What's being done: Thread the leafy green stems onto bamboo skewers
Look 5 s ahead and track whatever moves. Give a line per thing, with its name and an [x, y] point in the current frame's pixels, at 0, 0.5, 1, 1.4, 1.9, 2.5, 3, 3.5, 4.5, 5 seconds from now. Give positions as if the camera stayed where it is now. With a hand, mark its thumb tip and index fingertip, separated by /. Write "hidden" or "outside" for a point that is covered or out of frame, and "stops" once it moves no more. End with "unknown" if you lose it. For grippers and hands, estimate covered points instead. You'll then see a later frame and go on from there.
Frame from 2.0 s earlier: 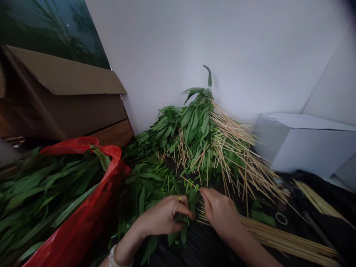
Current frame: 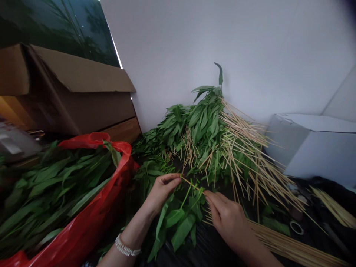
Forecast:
bamboo skewer with leafy stems: [197, 188] [197, 188] [197, 188] [197, 189] [197, 190] [197, 191] [198, 193] [193, 204] [198, 189] [199, 190]
left hand: [183, 179]/[183, 177] [182, 178]/[183, 176] [182, 179]/[180, 177] [183, 179]/[181, 178] [182, 178]/[181, 178] [182, 179]/[181, 180] [187, 184]/[185, 186] [177, 175]/[179, 178] [182, 178]/[182, 174] [184, 180]/[185, 176]
right hand: [212, 200]/[202, 194] [212, 201]/[202, 194] [212, 201]/[202, 194] [211, 201]/[202, 194] [211, 201]/[202, 195] [210, 201]/[202, 196] [210, 203]/[201, 197] [206, 209]/[203, 215] [210, 199]/[203, 200] [210, 199]/[203, 198]

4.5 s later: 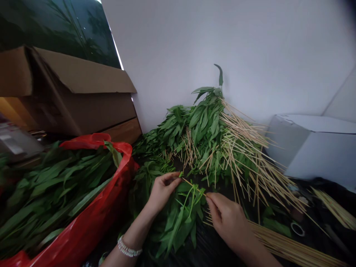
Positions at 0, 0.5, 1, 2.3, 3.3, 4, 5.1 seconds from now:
leafy green stem: [171, 213] [170, 215] [169, 216] [170, 223] [167, 217] [168, 218] hidden
left hand: [182, 179]/[182, 175] [184, 181]/[185, 176] [184, 181]/[186, 179] [189, 195]/[187, 196] [182, 181]/[181, 178] [183, 182]/[182, 180] [170, 199]/[178, 200]

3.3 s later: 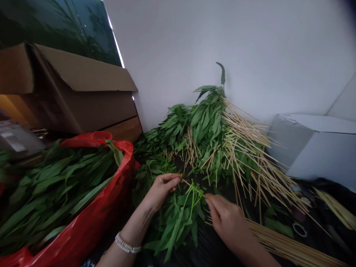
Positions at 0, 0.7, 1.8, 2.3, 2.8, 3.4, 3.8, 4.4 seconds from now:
leafy green stem: hidden hidden hidden [164, 232] [170, 207] stops
left hand: [183, 180]/[182, 177] [184, 181]/[183, 179] [171, 197]/[179, 199] [169, 215]/[169, 215] [187, 177]/[184, 174] [185, 177]/[184, 176] stops

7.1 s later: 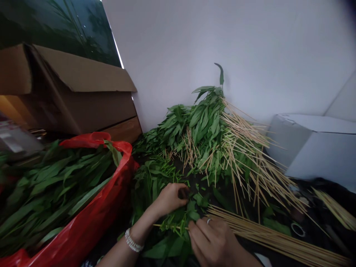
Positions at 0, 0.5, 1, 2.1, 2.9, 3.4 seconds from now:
bamboo skewer with leafy stems: [179, 228] [194, 196] [198, 190] [198, 190] [197, 192] [195, 193]
leafy green stem: [175, 215] [168, 212] [169, 209] [171, 208] [169, 210] hidden
left hand: [187, 201]/[191, 195] [183, 183]/[186, 177] [180, 175]/[182, 171] [184, 177]/[187, 177] [185, 182]/[185, 181] [193, 199]/[196, 188]
right hand: [195, 236]/[192, 238] [209, 209]/[200, 203] [212, 202]/[204, 198] [212, 202]/[204, 197] [211, 205]/[202, 199] [208, 203]/[201, 198]

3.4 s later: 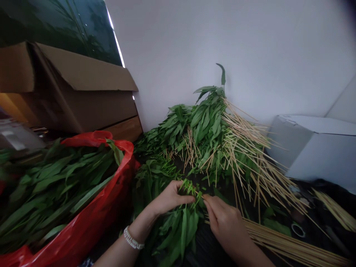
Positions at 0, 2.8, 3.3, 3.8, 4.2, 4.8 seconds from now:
leafy green stem: hidden [175, 208] [174, 205] [176, 211] [181, 214] [180, 220]
left hand: [194, 198]/[197, 187] [190, 192]/[195, 193] [179, 172]/[183, 175] [183, 191]/[184, 190] [188, 181]/[190, 177] [189, 184]/[189, 182]
right hand: [209, 203]/[202, 198] [247, 226]/[232, 218] [235, 210]/[225, 211] [228, 208]/[220, 210] [220, 203]/[208, 192] [216, 203]/[207, 191]

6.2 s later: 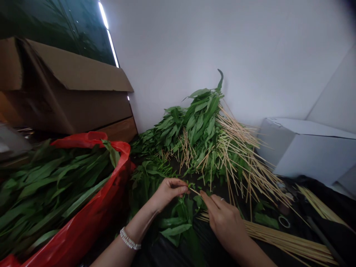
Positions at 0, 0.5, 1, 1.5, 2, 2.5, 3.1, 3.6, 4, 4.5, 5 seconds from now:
leafy green stem: [178, 221] [179, 222] [179, 222] [181, 223] [183, 224] [185, 225] [185, 229] [184, 225] stops
leafy green stem: hidden hidden hidden hidden [178, 200] [179, 201] [178, 204] [175, 203] [176, 204] [174, 208] [175, 210]
left hand: [190, 189]/[189, 188] [191, 191]/[190, 192] [184, 180]/[187, 185] [183, 189]/[176, 196] [178, 174]/[172, 185] [178, 172]/[177, 169] [179, 172]/[180, 173] [182, 176]/[184, 182] [186, 181]/[187, 183] [188, 187]/[187, 185] [188, 186]/[186, 185]
right hand: [212, 205]/[201, 192] [210, 205]/[200, 195] [206, 202]/[199, 199] [207, 202]/[201, 200] [207, 200]/[202, 199] [207, 201]/[201, 200] [205, 203]/[198, 202] [208, 203]/[199, 194] stops

